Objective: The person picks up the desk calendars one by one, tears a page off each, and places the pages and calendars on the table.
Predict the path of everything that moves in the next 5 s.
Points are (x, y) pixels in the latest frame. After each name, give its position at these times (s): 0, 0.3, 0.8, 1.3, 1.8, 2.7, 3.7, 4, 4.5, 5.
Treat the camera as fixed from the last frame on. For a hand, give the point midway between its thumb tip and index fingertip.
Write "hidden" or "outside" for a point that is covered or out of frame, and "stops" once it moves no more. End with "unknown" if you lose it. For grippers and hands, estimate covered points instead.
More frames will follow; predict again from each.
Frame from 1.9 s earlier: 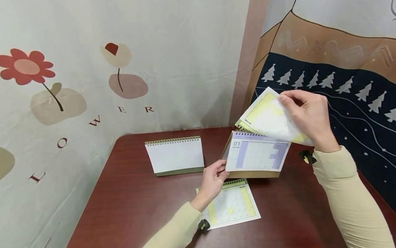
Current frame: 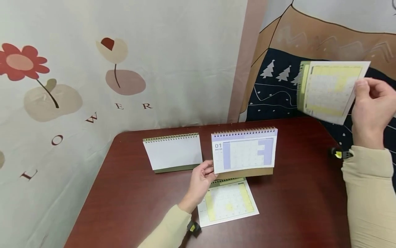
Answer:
desk calendar with brown cardboard base: (244, 153) (238, 148) (234, 144) (234, 142) (234, 138) (234, 137) (236, 137) (236, 137) (239, 138) (242, 140)
green November calendar page: hidden (311, 107) (301, 125) (299, 135) (296, 150) (291, 178) (283, 186) stops
left hand: (212, 168) (210, 166) (208, 162) (208, 159) (209, 156) (210, 154) (211, 153) (211, 153) (213, 153) (217, 153)

